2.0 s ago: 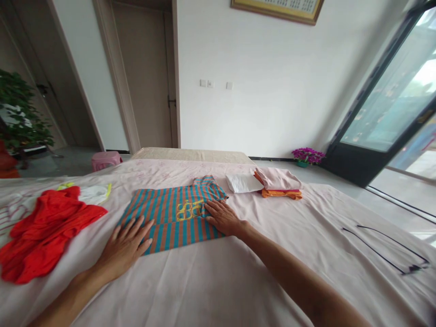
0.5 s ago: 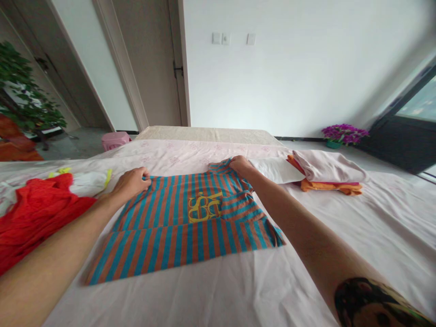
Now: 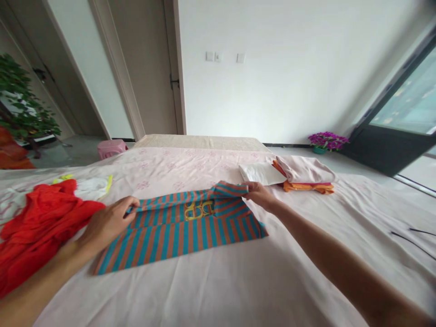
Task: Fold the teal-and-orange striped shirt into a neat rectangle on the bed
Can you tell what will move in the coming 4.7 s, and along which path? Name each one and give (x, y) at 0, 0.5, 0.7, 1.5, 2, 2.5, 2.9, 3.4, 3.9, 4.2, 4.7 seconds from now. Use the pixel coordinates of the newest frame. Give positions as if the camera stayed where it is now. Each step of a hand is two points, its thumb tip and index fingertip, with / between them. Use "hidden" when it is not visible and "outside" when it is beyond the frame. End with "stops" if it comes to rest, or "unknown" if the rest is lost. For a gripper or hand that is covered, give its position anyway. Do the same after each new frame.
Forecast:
left hand: (134, 210)/(137, 207) (124, 219)/(131, 216) (125, 223)/(132, 221) (179, 221)/(198, 208) (223, 226)/(225, 229) (223, 226)/(226, 228) (235, 247)/(242, 237) (152, 222)/(157, 216) (128, 221)/(133, 218) (121, 222)/(130, 218) (119, 226)/(127, 226)
right hand: (243, 196)/(238, 193) (248, 208)/(236, 202) (251, 220)/(236, 204) (248, 232)/(235, 237) (254, 205)/(244, 197) (241, 187)/(240, 180) (234, 193)/(230, 185) (224, 214)/(220, 202) (217, 227)/(215, 214) (224, 219)/(218, 218) (229, 220)/(223, 220)

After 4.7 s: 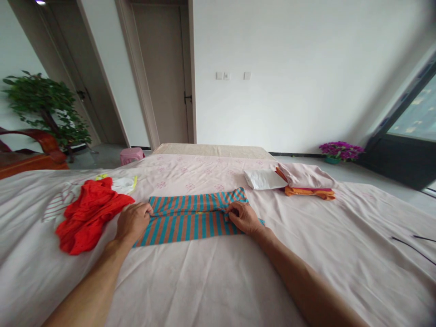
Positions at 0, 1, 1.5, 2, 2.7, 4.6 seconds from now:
left hand: (145, 213)/(151, 215) (171, 210)/(172, 201) (189, 213)/(192, 211) (220, 209)/(220, 198) (168, 208)/(169, 197) (157, 208)/(156, 209)
right hand: (232, 214)/(227, 214) (227, 217)/(223, 213) (229, 222)/(227, 226) (225, 206)/(224, 194) (224, 210)/(224, 196) (225, 209)/(224, 198)

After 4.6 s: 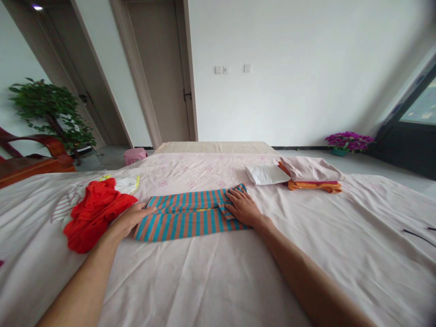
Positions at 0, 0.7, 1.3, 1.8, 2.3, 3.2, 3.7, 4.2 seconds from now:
teal-and-orange striped shirt: (193, 214) (213, 212) (213, 212) (213, 212) (209, 213) (210, 214) stops
left hand: (159, 206)/(158, 207) (200, 197)/(196, 199) (199, 206)/(198, 195) (191, 204)/(190, 194) (184, 202)/(185, 195) (196, 207)/(194, 194) (200, 212)/(199, 200) (195, 209)/(190, 197)
right hand: (226, 205)/(225, 194) (227, 205)/(227, 195) (227, 205)/(226, 194) (229, 205)/(225, 197) (209, 199)/(215, 203) (212, 198)/(214, 193) (207, 213)/(209, 198) (210, 213)/(212, 198)

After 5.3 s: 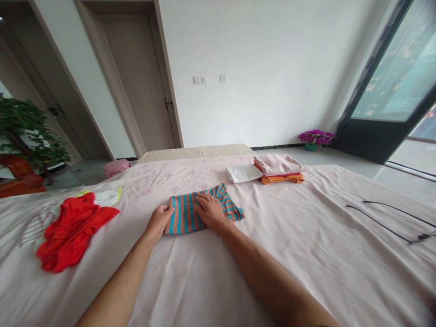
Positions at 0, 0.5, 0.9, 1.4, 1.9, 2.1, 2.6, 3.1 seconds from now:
teal-and-orange striped shirt: (198, 213) (210, 208) (224, 203) (226, 197) (220, 200) (220, 200) (220, 200) (218, 205)
left hand: (177, 208)/(175, 209) (197, 190)/(193, 186) (221, 187)/(215, 182) (229, 207)/(225, 194) (235, 222)/(234, 204) (236, 240)/(238, 217) (185, 225)/(190, 224) (180, 220)/(184, 219)
right hand: (196, 206)/(194, 198) (203, 191)/(200, 197) (218, 182)/(211, 192) (229, 198)/(224, 192) (217, 184)/(211, 182) (213, 195)/(209, 190) (226, 189)/(224, 186) (226, 196)/(231, 196)

